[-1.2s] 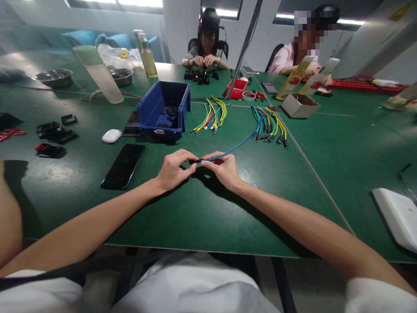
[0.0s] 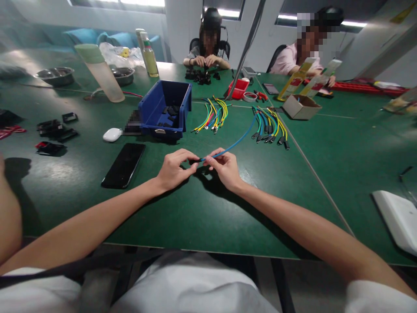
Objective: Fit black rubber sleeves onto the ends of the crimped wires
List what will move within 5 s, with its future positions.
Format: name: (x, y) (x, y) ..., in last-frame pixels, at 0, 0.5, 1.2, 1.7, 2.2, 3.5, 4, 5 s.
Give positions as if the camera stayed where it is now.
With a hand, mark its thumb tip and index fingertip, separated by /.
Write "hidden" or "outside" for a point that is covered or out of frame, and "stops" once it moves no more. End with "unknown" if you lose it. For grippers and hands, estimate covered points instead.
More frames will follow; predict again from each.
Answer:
blue crimped wire: (238, 143) (237, 141) (236, 141) (236, 143) (235, 143) (238, 142) (240, 143) (221, 149)
left hand: (196, 164)/(199, 162) (197, 164)/(200, 162) (198, 166)/(203, 159) (196, 164)/(201, 157) (197, 165)/(200, 158) (202, 166)/(203, 169) (206, 168)/(204, 170) (195, 168)/(197, 168)
right hand: (205, 158)/(209, 159) (204, 158)/(208, 159) (207, 155)/(212, 157) (210, 153)/(214, 155) (208, 153)/(212, 155) (207, 153)/(210, 156) (208, 154)/(209, 157) (203, 153)/(202, 167)

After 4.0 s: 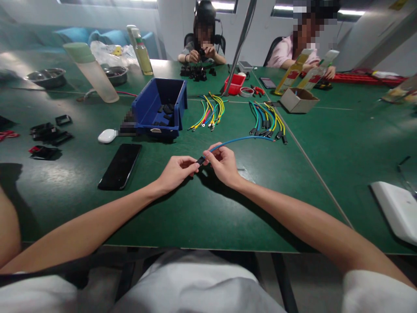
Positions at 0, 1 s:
blue crimped wire: (236, 139) (217, 146)
left hand: (203, 166)/(201, 168) (192, 167)/(194, 167)
right hand: (204, 152)/(206, 155) (199, 152)/(199, 166)

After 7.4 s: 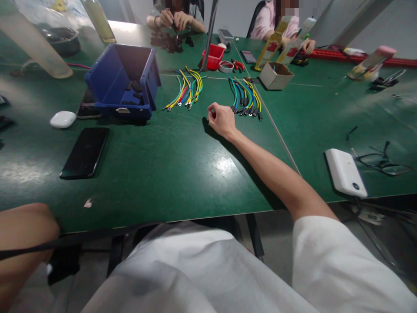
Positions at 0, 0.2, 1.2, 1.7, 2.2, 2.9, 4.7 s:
right hand: (212, 114)/(208, 111) (212, 114)/(208, 111) (211, 114)/(207, 112) (210, 114)/(207, 113) (209, 115)/(206, 114) (207, 116)/(206, 115) (197, 88)/(200, 90)

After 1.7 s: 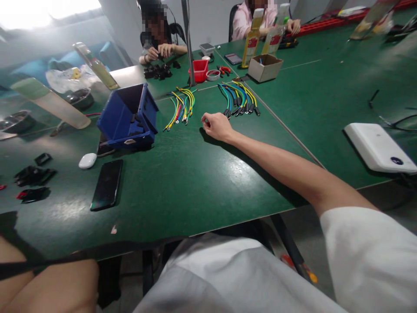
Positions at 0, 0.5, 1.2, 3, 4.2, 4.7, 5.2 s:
yellow-green crimped wire: hidden hidden hidden (184, 97) (183, 99) (178, 114) (184, 114)
right hand: (206, 124)/(203, 123) (205, 125)/(203, 124) (204, 126)/(203, 126) (189, 103)/(192, 105) (182, 113)/(190, 111) (174, 131)/(187, 130) (180, 142)/(187, 142)

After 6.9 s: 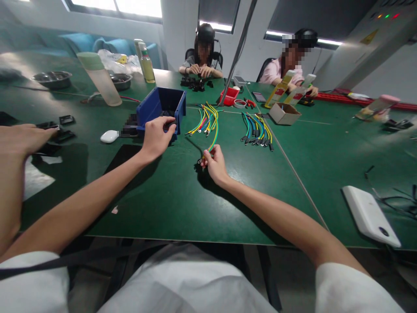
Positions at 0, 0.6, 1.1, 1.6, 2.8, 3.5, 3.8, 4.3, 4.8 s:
yellow-green crimped wire: (216, 133) (216, 134) (216, 134) (221, 132) (222, 131) (227, 133) stops
black rubber sleeve: (174, 123) (188, 154) (190, 163) (191, 164) (190, 162) stops
left hand: (174, 126)/(176, 122) (190, 155)/(192, 154) (192, 164)/(193, 162) (193, 168)/(194, 165) (192, 163)/(193, 162) stops
right hand: (204, 150)/(209, 152) (205, 149)/(209, 152) (203, 150)/(208, 152) (201, 151)/(207, 153) (198, 153)/(205, 153) (195, 155)/(203, 155) stops

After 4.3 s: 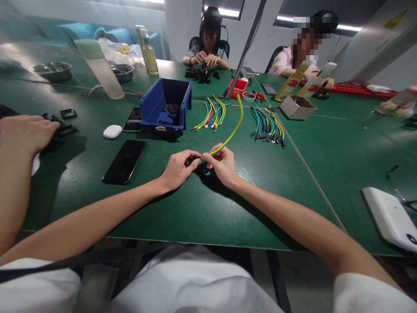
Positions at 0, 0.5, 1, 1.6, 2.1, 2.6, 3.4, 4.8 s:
yellow-green crimped wire: (237, 127) (240, 128) (238, 127) (237, 127) (237, 129) (239, 134) (239, 137) (239, 143)

